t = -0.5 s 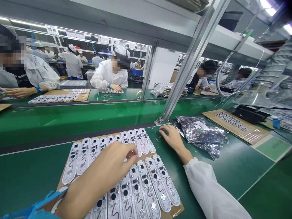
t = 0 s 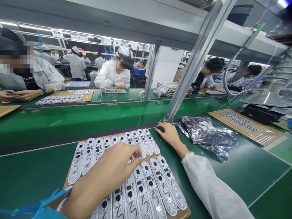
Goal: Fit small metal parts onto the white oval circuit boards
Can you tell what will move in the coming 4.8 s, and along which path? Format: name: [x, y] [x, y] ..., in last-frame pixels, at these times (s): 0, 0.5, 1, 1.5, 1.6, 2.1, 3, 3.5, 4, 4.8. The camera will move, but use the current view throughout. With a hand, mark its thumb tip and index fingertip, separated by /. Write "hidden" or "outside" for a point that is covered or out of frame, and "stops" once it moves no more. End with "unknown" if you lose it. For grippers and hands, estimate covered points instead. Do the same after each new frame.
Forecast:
small metal part: hidden [155, 132] [146, 148] [146, 148] [146, 148] [149, 149] [148, 149] [146, 150] [146, 151] [148, 151]
left hand: [140, 156]/[139, 162] [139, 155]/[140, 153] [145, 149]/[151, 151] [144, 150]/[151, 148] [145, 150]/[151, 149] [147, 150]/[152, 149] [144, 151]/[152, 150] [144, 152]/[153, 149] [142, 149]/[150, 148] [144, 153]/[151, 150]
right hand: [158, 128]/[157, 129] [155, 131]/[155, 131] [146, 149]/[147, 147] [147, 150]/[147, 148] [147, 150]/[148, 149] [148, 151]/[151, 147] [148, 147]/[147, 145] [147, 147]/[145, 148] [145, 150]/[142, 148] [146, 150]/[142, 153]

